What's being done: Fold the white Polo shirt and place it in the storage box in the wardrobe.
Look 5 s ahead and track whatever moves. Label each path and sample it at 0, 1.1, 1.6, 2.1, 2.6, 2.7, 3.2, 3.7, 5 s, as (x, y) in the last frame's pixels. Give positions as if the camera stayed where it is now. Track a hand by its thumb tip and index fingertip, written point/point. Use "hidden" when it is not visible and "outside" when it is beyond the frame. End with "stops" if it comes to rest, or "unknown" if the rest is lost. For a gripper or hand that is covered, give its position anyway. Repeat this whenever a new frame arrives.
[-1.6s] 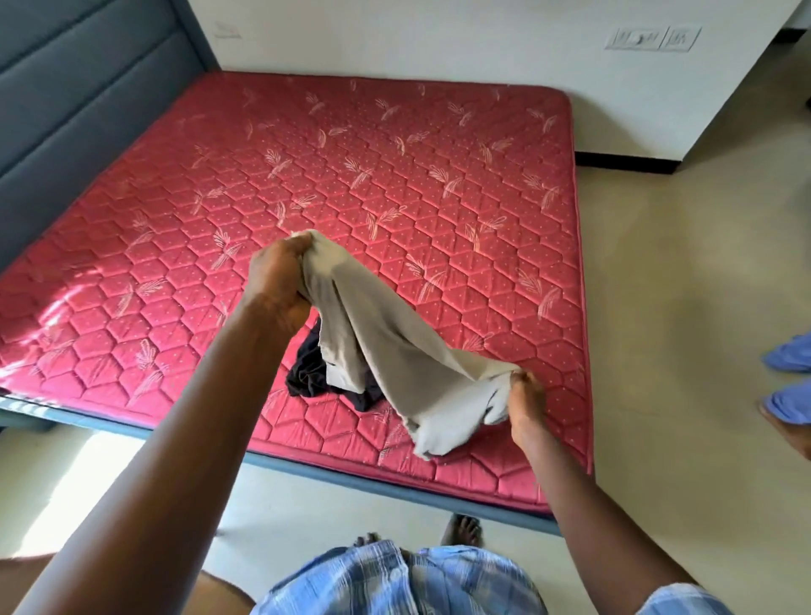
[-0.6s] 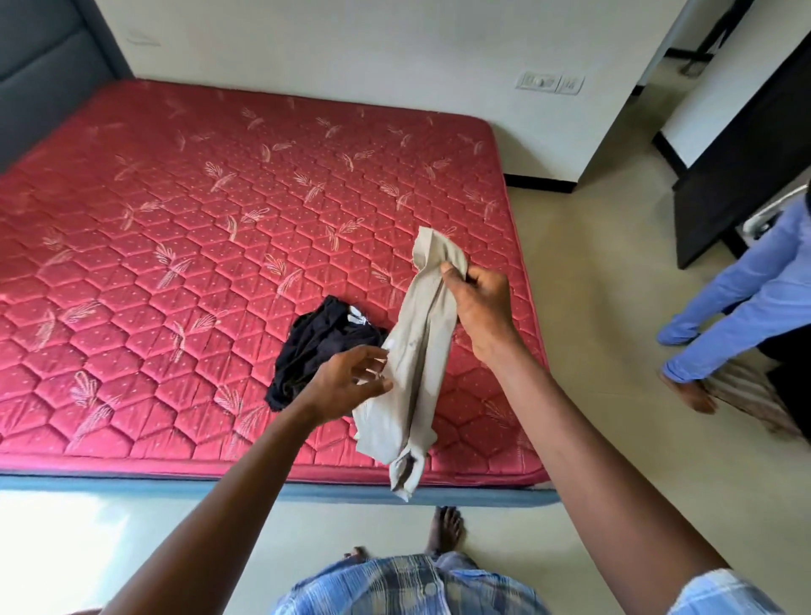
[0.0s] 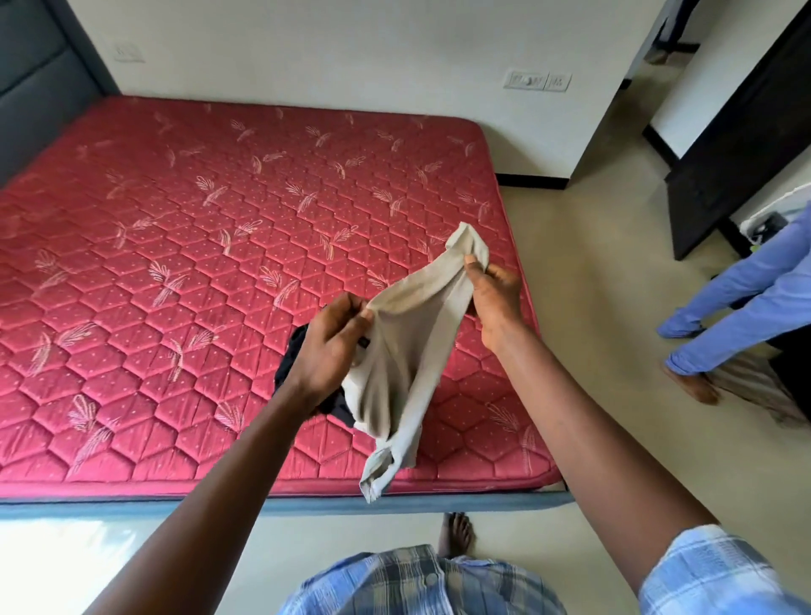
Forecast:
white polo shirt: (408, 349) (350, 336) (377, 364) (465, 377) (484, 338) (486, 303) (478, 244) (429, 342) (426, 353)
left hand: (372, 312)/(366, 326) (294, 187)/(288, 198) (242, 280)/(239, 286) (390, 306)/(386, 310) (386, 234)/(388, 234) (392, 210)/(395, 208) (347, 229)/(354, 229) (325, 390)/(321, 385) (357, 274)/(346, 277)
right hand: (466, 261)/(471, 282) (427, 384)/(422, 404) (522, 330)/(518, 335) (601, 367)/(590, 370) (616, 297)/(629, 294) (618, 268)/(626, 267) (593, 271)/(593, 267) (496, 429)/(501, 433) (406, 325)/(419, 307)

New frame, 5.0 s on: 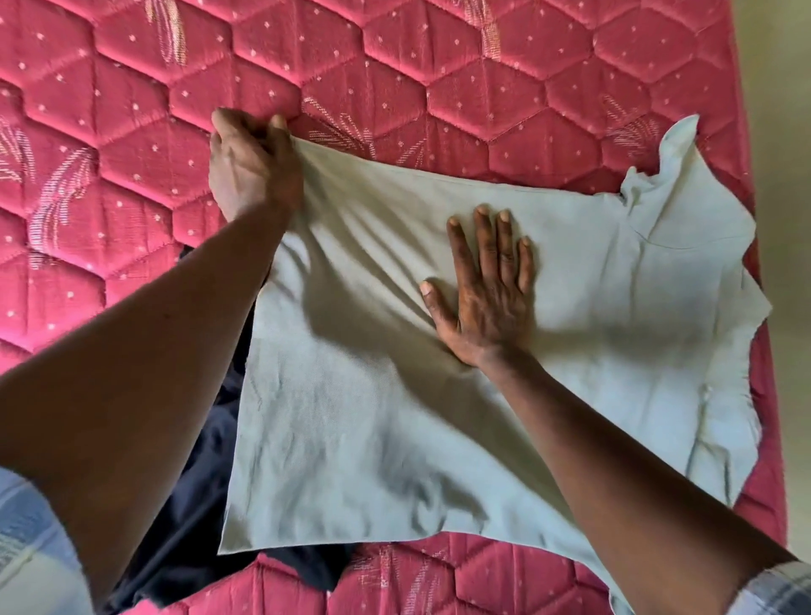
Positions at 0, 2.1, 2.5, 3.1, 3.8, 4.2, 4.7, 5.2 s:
white polo shirt: (488, 361) (522, 398) (535, 410) (541, 346) (518, 339) (525, 343) (535, 329) (601, 344)
left hand: (272, 118)/(243, 126) (306, 551)/(309, 515) (344, 556)/(333, 539) (335, 351)/(345, 338) (243, 392)/(228, 404) (437, 461)/(440, 439) (572, 443)/(574, 437) (688, 399)/(670, 350)

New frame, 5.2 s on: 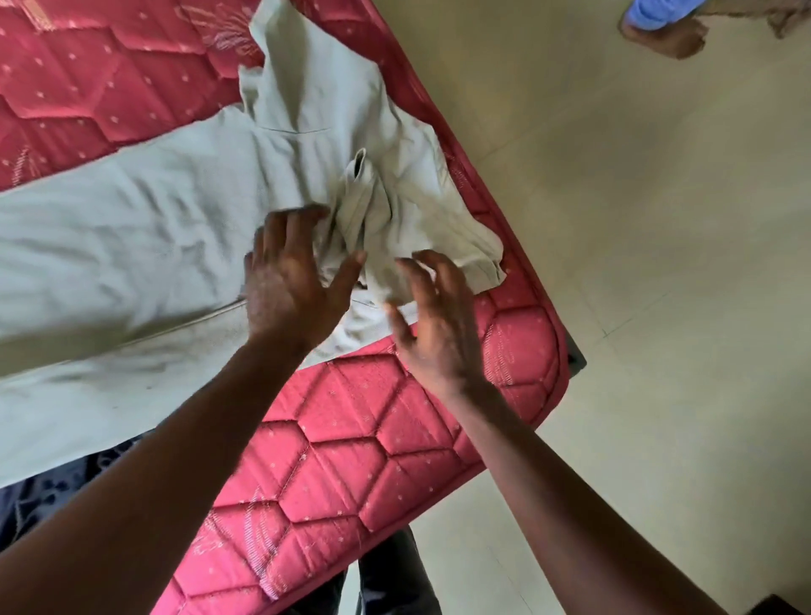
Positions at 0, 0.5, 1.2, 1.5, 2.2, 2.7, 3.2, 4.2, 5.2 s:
white polo shirt: (222, 254) (221, 251) (215, 283) (213, 241) (204, 240) (193, 244) (196, 255) (195, 262) (249, 233)
left hand: (357, 257)/(326, 221) (346, 236)/(339, 219) (331, 267)/(295, 264) (399, 206)/(352, 244) (323, 216)/(319, 209) (288, 241)/(281, 242) (302, 251)/(300, 220) (320, 247)/(305, 244) (402, 238)/(386, 183)
right hand: (391, 301)/(405, 262) (375, 315)/(419, 253) (375, 314)/(418, 254) (374, 315)/(418, 254) (393, 234)/(420, 202) (413, 176)/(411, 201) (388, 136)/(384, 188) (456, 223)/(463, 194) (485, 194)/(502, 218)

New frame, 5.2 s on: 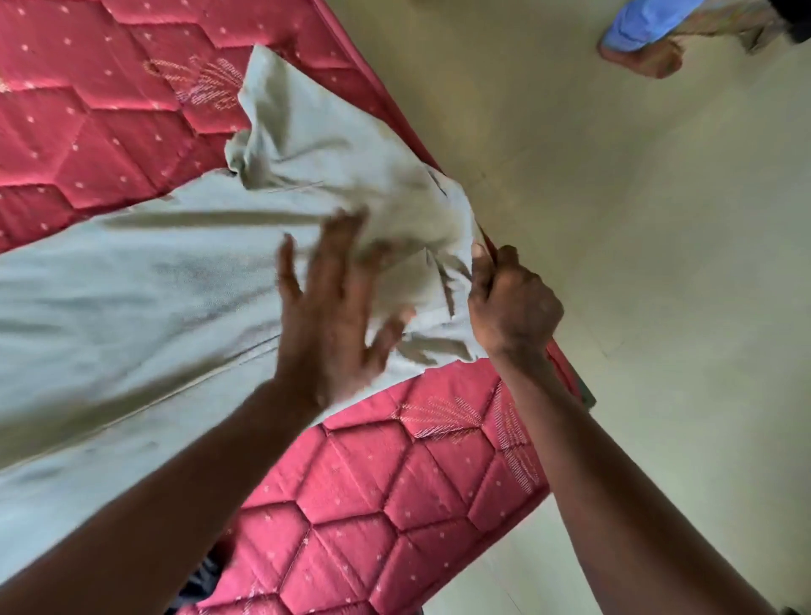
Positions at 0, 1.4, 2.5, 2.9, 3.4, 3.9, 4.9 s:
white polo shirt: (234, 311) (236, 328) (240, 370) (255, 368) (236, 389) (241, 386) (202, 391)
left hand: (403, 304)/(382, 245) (271, 108)/(265, 97) (258, 350)/(274, 314) (87, 345)/(84, 317) (49, 507)/(40, 489) outside outside
right hand: (487, 247)/(505, 267) (358, 265)/(378, 205) (478, 192)/(488, 188) (271, 346)/(250, 311) (299, 365)/(257, 340) (210, 325)/(223, 307) (194, 432)/(177, 402)

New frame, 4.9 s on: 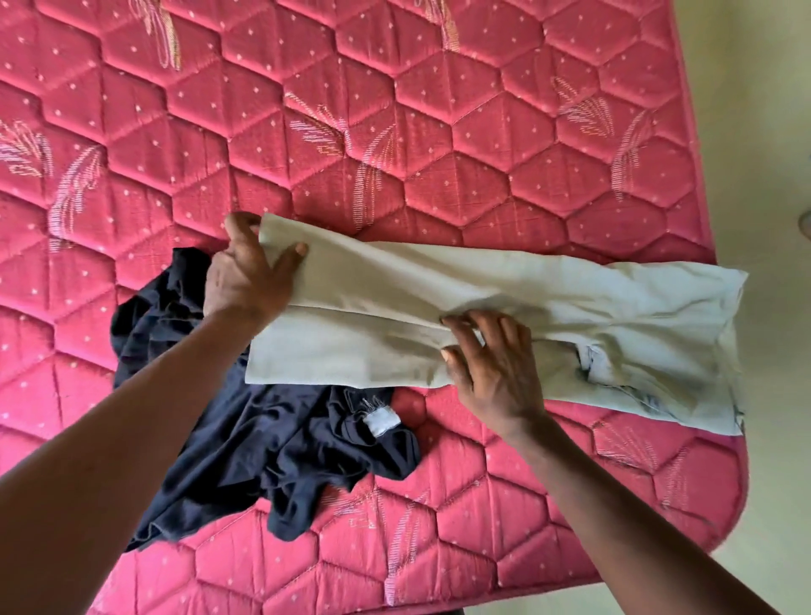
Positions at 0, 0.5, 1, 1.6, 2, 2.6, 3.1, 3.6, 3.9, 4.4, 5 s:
white polo shirt: (488, 323) (490, 330) (514, 335) (506, 337) (502, 331) (489, 334) (503, 330) (542, 338) (521, 336) (506, 336) (516, 339)
left hand: (297, 241)/(251, 234) (422, 338)/(380, 287) (278, 272)/(264, 296) (270, 302)/(233, 285) (270, 259)/(253, 281) (458, 328)/(441, 295) (606, 360)/(587, 381) (600, 362)/(595, 376) (596, 369)/(569, 407) (570, 388)/(545, 321) (586, 376)/(583, 361)
right hand: (451, 349)/(450, 320) (505, 314)/(515, 278) (421, 338)/(451, 270) (378, 344)/(366, 299) (381, 356)/(379, 333) (453, 379)/(463, 332) (685, 380)/(683, 388) (702, 393)/(719, 361) (632, 333)/(667, 277) (654, 339)/(718, 263) (670, 435)/(665, 387)

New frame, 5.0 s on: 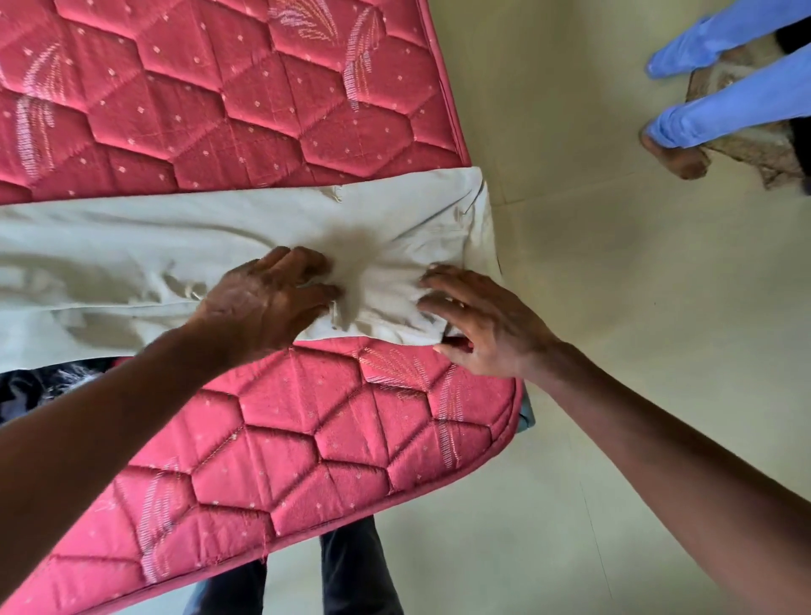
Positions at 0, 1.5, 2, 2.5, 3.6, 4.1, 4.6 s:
white polo shirt: (215, 273) (208, 272) (237, 272) (206, 272) (258, 264) (237, 266) (298, 252)
left hand: (322, 303)/(332, 290) (209, 272)/(187, 262) outside outside (74, 295)/(74, 321) (90, 304)/(80, 318) (275, 327)/(273, 252)
right hand: (436, 350)/(425, 302) (334, 337)/(345, 279) (127, 381)/(136, 303) (108, 389)/(137, 305) (85, 219)/(93, 196) (142, 234)/(166, 213) (242, 194)/(229, 221)

